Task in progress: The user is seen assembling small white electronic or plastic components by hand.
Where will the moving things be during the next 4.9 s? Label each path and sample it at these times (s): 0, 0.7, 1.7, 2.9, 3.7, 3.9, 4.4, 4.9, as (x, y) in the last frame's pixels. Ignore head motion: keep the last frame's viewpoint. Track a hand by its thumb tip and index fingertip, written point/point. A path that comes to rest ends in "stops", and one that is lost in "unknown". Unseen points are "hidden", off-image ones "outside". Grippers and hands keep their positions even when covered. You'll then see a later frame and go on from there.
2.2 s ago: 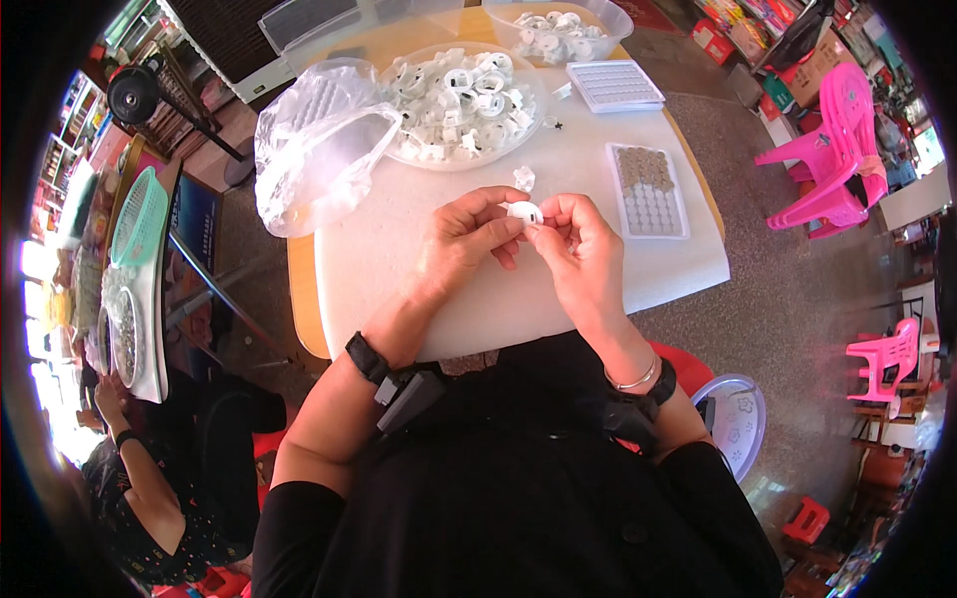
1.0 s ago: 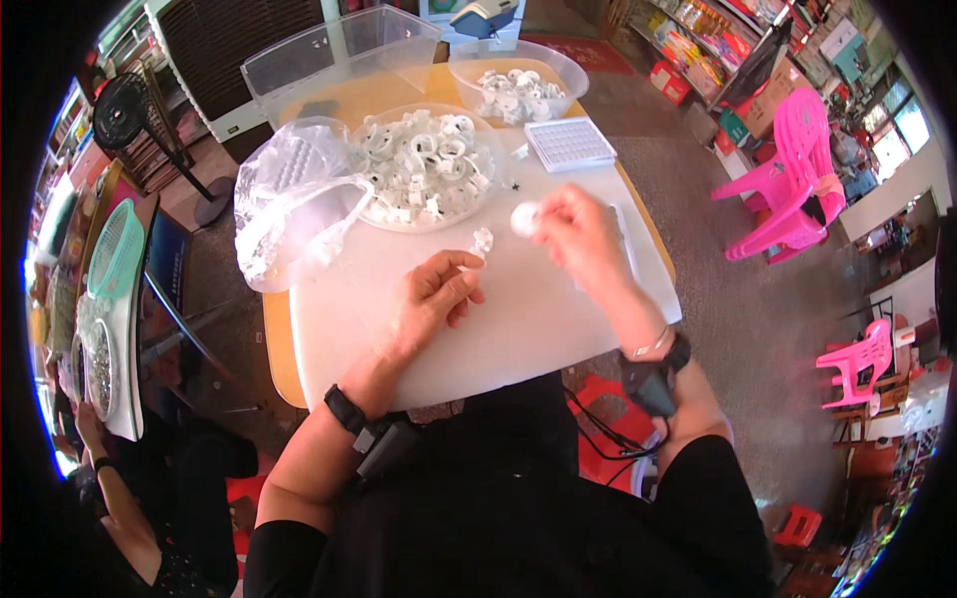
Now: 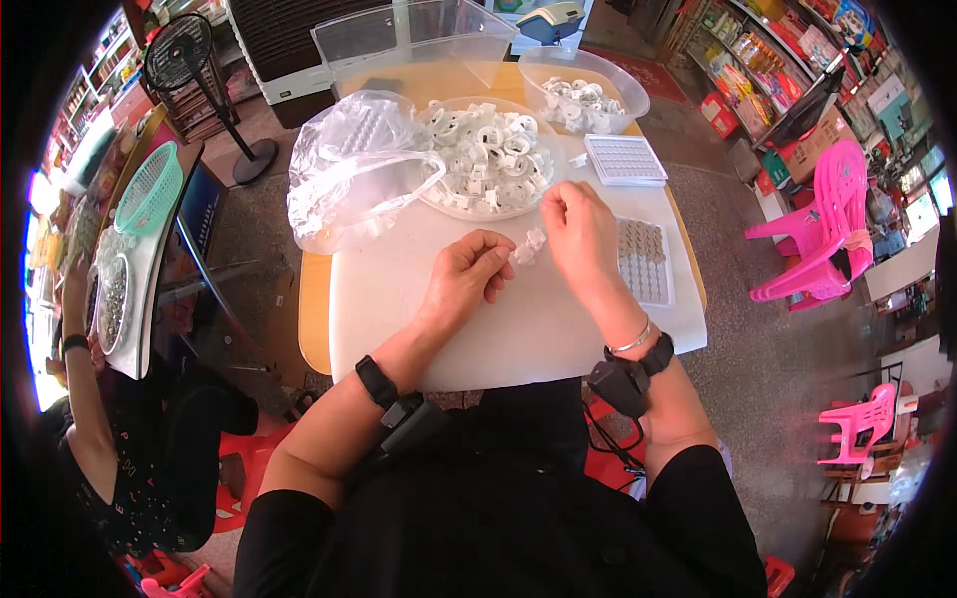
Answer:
white plastic light-up ring: hidden (536, 250) (522, 274) (530, 276) (530, 279) (531, 281) (532, 291) (534, 302)
left hand: (503, 248)/(511, 251) (515, 250)/(529, 236) (507, 277)/(530, 263) (515, 269)/(536, 264) (514, 272)/(535, 264) (516, 272)/(536, 269) (522, 284)/(541, 280) (530, 297)/(543, 294)
right hand: (549, 208)/(552, 202) (549, 251)/(546, 245) (561, 282)/(562, 277) (557, 276)/(557, 266) (550, 295)/(550, 281) (548, 297)/(552, 284) (551, 293)/(554, 284) (556, 293)/(562, 295)

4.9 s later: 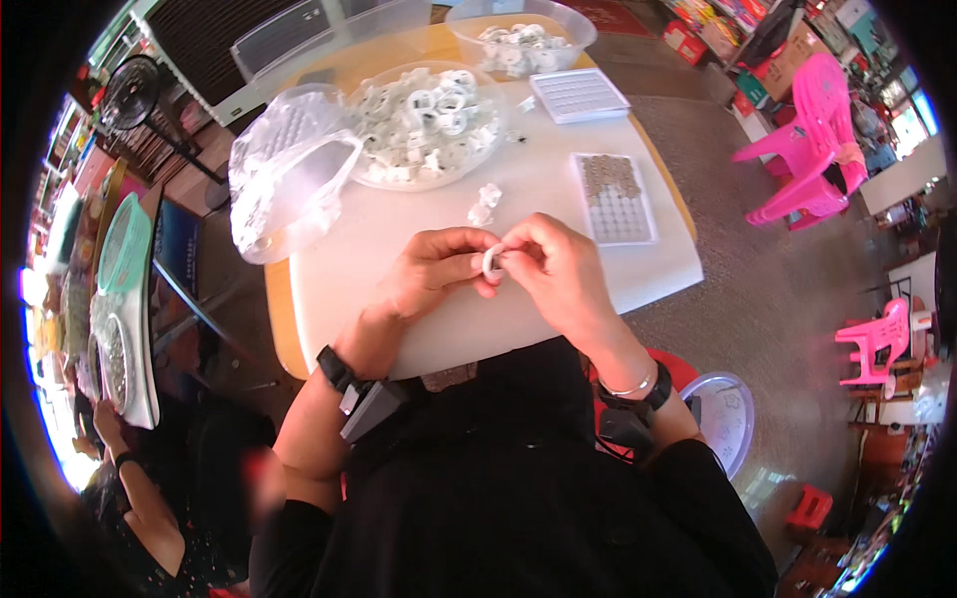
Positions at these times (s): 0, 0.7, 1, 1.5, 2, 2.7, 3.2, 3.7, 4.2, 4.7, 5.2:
white plastic light-up ring: (492, 263) (491, 255) (491, 247) (488, 249) (491, 251) (491, 258) (487, 254) (483, 250) (481, 248) (481, 248) (480, 240)
left hand: (486, 259)/(503, 252) (475, 249)/(494, 243) (473, 242)/(493, 234) (474, 242)/(495, 238) (479, 246)/(500, 243) (480, 252)/(500, 246) (471, 247)/(492, 242) (468, 243)/(487, 234) (469, 247)/(482, 237) (468, 245)/(481, 235) (468, 234)/(483, 231)
right hand: (513, 249)/(520, 251) (595, 201)/(598, 198) (569, 216)/(571, 212) (511, 257)/(510, 247) (506, 259)/(502, 247) (507, 249)/(500, 243) (504, 248)/(498, 241) (502, 249)/(495, 240) (493, 255)/(492, 236) stops

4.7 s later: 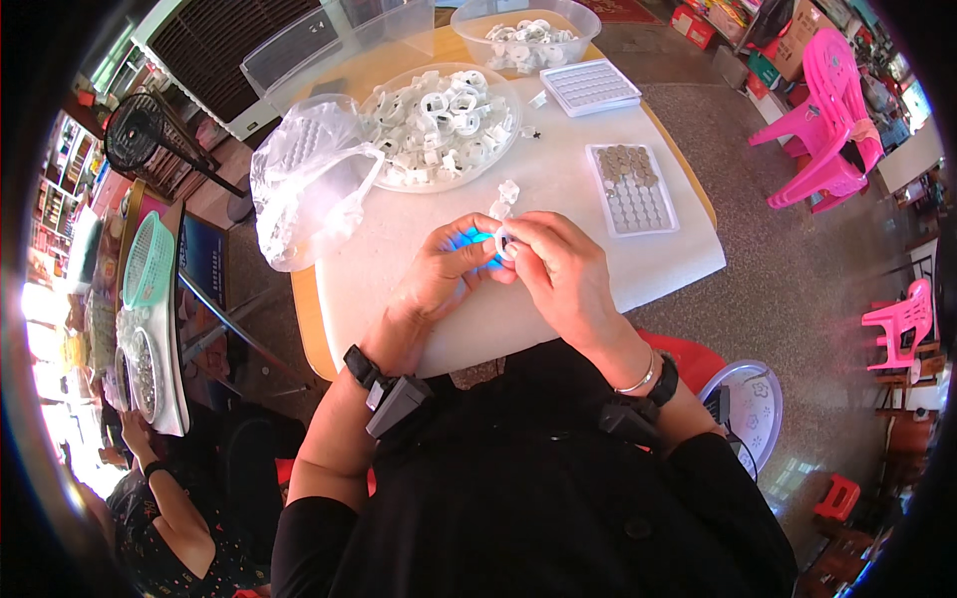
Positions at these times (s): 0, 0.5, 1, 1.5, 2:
white plastic light-up ring: (504, 244) (502, 236) (503, 243) (477, 209) (467, 200)
left hand: (491, 242)/(504, 232) (490, 231)/(505, 227) (483, 224)/(509, 232) (460, 211)/(483, 199) (447, 206)/(466, 190)
right hand: (518, 249)/(515, 231) (511, 252)/(513, 234) (520, 231)/(514, 235) (539, 206)/(534, 210) (505, 214)/(504, 211)

